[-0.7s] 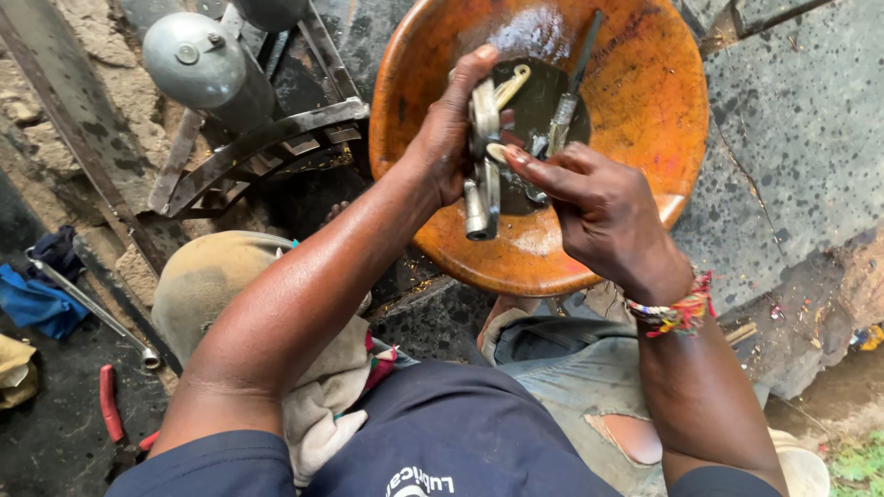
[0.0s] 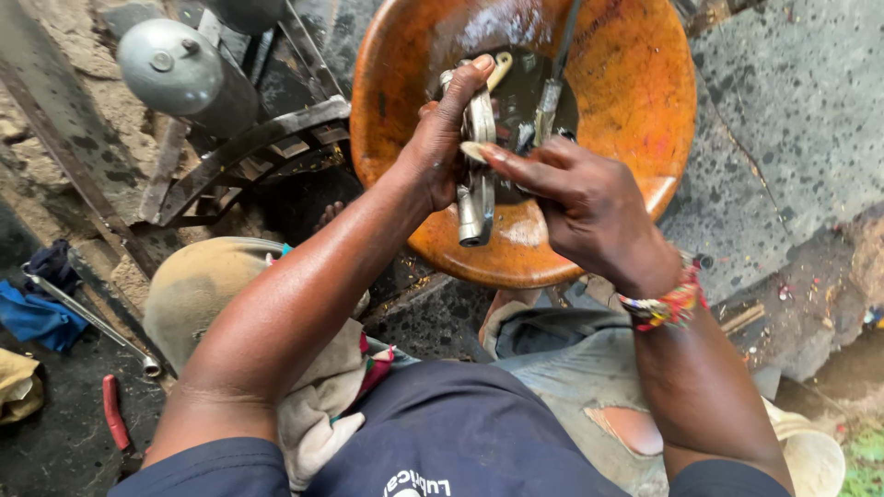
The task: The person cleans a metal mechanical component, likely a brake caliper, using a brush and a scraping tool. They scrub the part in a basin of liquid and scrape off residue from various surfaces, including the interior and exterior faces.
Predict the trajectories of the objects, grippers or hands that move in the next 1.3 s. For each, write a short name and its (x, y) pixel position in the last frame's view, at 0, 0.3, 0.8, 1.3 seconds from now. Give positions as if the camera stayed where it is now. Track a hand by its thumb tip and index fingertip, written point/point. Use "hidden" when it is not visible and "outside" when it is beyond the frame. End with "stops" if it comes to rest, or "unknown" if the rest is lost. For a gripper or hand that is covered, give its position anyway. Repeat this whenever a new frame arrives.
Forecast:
silver metal mechanical housing: (475, 159) (468, 158) (473, 156) (489, 134)
small cream scrubbing brush: (477, 152) (487, 158) (535, 142) (573, 116)
left hand: (479, 66)/(501, 103) (463, 50)/(506, 85) (473, 68)/(423, 101) (502, 70)/(400, 70)
right hand: (536, 185)/(486, 154) (537, 193)/(495, 158) (581, 171)/(539, 135) (532, 160)/(550, 92)

